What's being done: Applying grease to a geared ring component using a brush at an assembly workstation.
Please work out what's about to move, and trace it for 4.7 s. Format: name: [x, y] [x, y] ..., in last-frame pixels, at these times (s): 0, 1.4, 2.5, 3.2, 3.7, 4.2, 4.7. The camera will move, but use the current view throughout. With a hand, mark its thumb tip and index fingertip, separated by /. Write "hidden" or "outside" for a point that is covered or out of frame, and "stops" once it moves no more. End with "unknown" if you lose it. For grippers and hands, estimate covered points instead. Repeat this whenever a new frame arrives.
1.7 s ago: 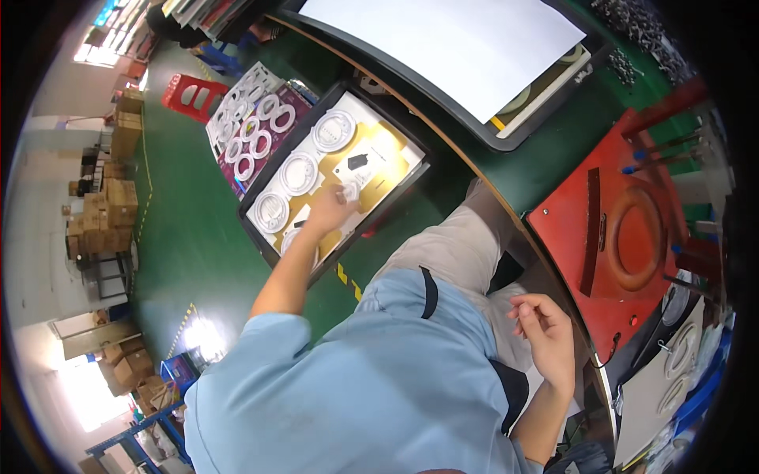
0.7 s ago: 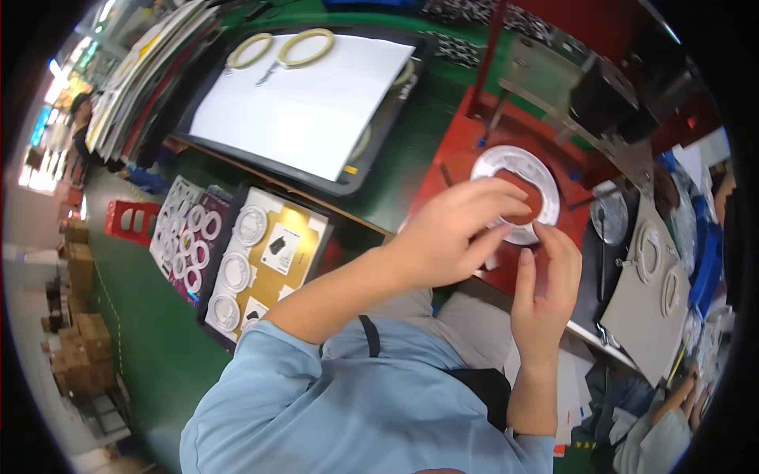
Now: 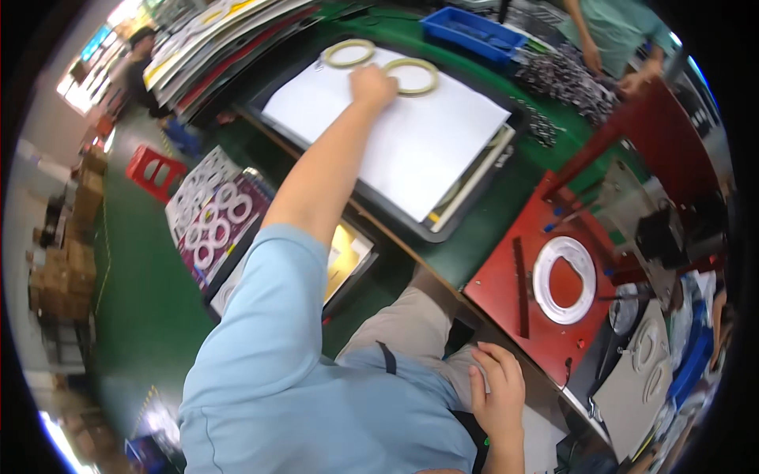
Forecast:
yellowish geared ring with metal clasp: [409, 77] [576, 379] [565, 348] [583, 381] [584, 392] [577, 389] [556, 406]
black brush with white bristles: [611, 338] [611, 338] [628, 314] [610, 360] [563, 370] [574, 394] [552, 439]
left hand: [388, 82]/[375, 79] [493, 361]/[517, 338] [497, 327]/[509, 309] [504, 336]/[534, 324] [504, 336]/[537, 332] [500, 353]/[534, 345] [497, 390]/[515, 396]
right hand: [470, 371]/[474, 354] [553, 386]/[566, 375] [631, 326]/[632, 327] [612, 388]/[611, 376] [577, 395]/[586, 381] [585, 427]/[595, 408] [576, 439]/[574, 435]

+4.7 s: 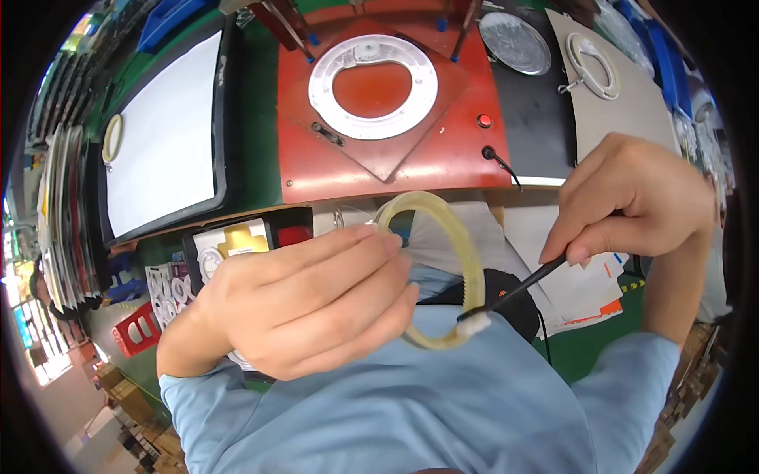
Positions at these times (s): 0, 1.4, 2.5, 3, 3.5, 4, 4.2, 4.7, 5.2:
yellowish geared ring with metal clasp: [429, 270] [388, 66] [389, 55] [385, 61] [397, 51] [382, 61] stops
black brush with white bristles: [530, 282] [523, 86] stops
left hand: [369, 283]/[390, 277] [343, 81]/[323, 88] [426, 88]/[399, 57] [416, 91]/[393, 61] [427, 79]/[405, 50] [305, 138]/[286, 116] [311, 140]/[293, 117] [311, 141]/[294, 117] [323, 132]/[308, 104]
right hand: [574, 259]/[569, 252] [374, 122]/[378, 97] unknown

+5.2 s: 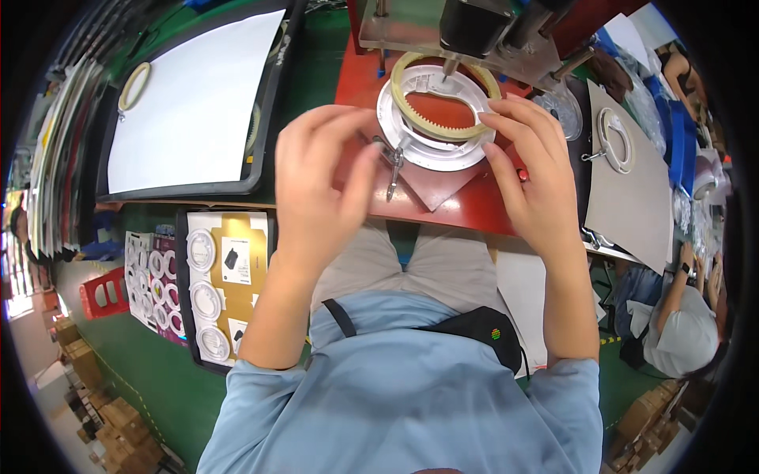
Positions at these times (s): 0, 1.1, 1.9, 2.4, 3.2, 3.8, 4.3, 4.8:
yellowish geared ring with metal clasp: [446, 95] [435, 97] [437, 95] [437, 97] [437, 115] [438, 116] [430, 121] [437, 120]
left hand: [370, 151]/[366, 119] [398, 153]/[400, 143] [403, 151]/[399, 139] [390, 176]/[406, 152] [386, 142]/[385, 119] [396, 105]/[402, 93] [395, 103]/[400, 93] [404, 104]/[389, 79]
right hand: [495, 148]/[492, 121] [454, 144]/[448, 127] [462, 141]/[453, 124] [462, 145]/[452, 126] [436, 163]/[428, 143] [442, 170]/[427, 143] [445, 114]/[468, 75] [537, 135]/[557, 90]

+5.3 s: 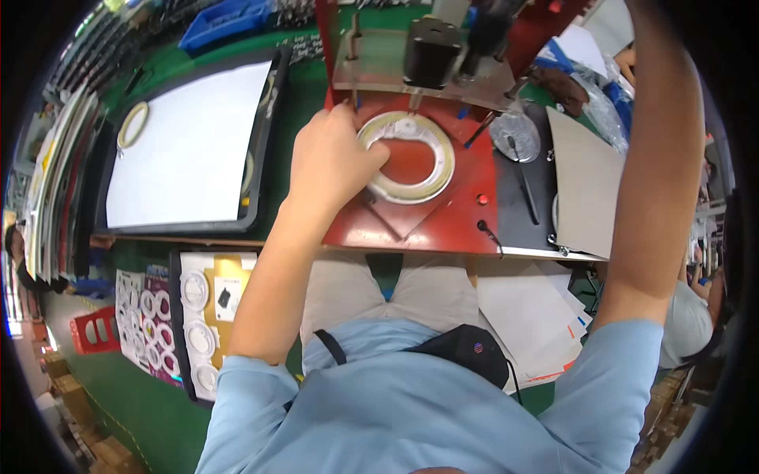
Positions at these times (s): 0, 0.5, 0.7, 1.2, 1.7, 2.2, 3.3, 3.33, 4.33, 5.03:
white plastic ring housing: [404, 158] [378, 159] [400, 169] [371, 169] [375, 168] [382, 166] [389, 171] [389, 172] [389, 181] [389, 182]
yellowish geared ring with metal clasp: [404, 156] [372, 167] [394, 177] [366, 176] [370, 176] [378, 175] [388, 182] [387, 183] [384, 190] [385, 190]
black brush with white bristles: [523, 181] [523, 181] [523, 181] [461, 120] [460, 99] [477, 106] [431, 142] [434, 143] [472, 105] [461, 103]
left hand: [398, 127]/[378, 112] [330, 164]/[326, 154] [343, 184]/[339, 163] [315, 185]/[319, 169] [323, 183]/[323, 166] [331, 185]/[328, 165] [349, 188]/[345, 163] [350, 188]/[345, 163] [338, 194]/[338, 169] [341, 193]/[337, 171]

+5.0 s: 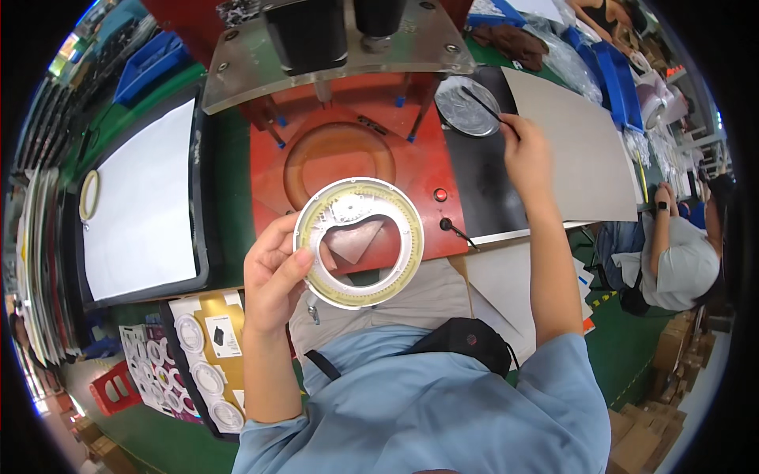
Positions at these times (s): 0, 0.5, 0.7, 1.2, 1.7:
black brush with white bristles: [491, 113] [476, 181] [432, 195] [464, 190] [485, 133]
right hand: [505, 124]/[504, 118] [526, 201]/[517, 180] [490, 214]/[481, 195] [526, 211]/[521, 187] [497, 156]/[498, 141]

